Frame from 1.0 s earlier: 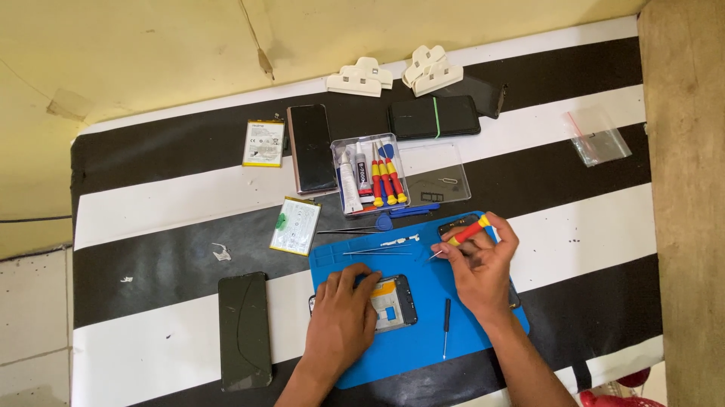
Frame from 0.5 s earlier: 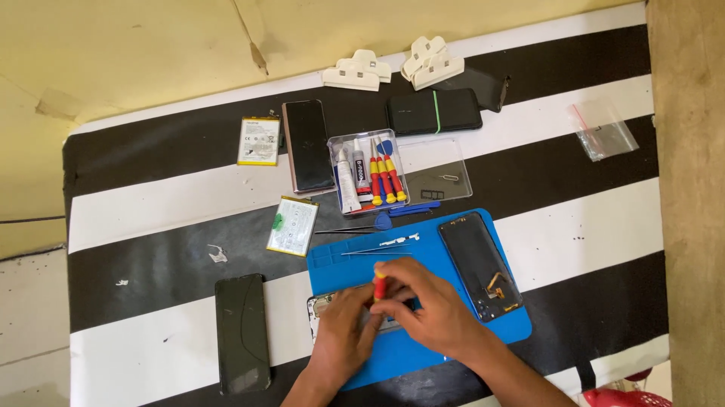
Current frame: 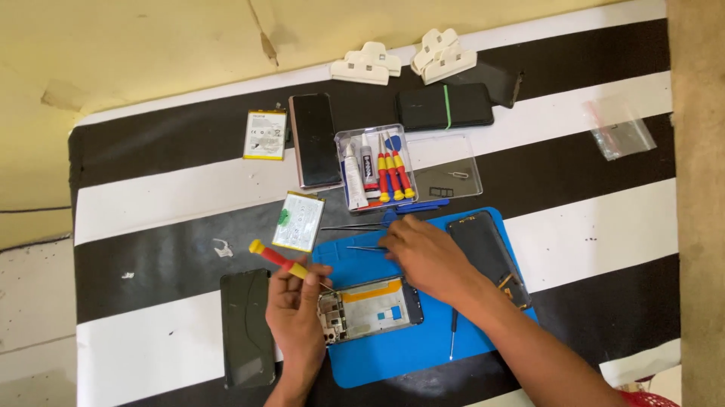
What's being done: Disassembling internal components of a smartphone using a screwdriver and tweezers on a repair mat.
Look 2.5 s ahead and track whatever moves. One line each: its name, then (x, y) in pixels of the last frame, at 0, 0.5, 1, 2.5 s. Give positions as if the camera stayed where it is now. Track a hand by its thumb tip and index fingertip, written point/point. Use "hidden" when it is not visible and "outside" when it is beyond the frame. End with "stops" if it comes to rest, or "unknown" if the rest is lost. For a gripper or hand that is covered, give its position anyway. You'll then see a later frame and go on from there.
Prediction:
red and yellow screwdriver: (285, 263) (270, 262) (294, 268) (306, 264)
thin metal tweezers: (375, 249) (469, 301) (486, 284) (484, 259)
left hand: (313, 276)/(307, 260) (296, 271)/(290, 258) (325, 272)/(317, 262) (334, 273)/(327, 261)
right hand: (389, 254)/(382, 243) (446, 311)/(446, 297) (456, 282)/(462, 273) (456, 263)/(457, 252)

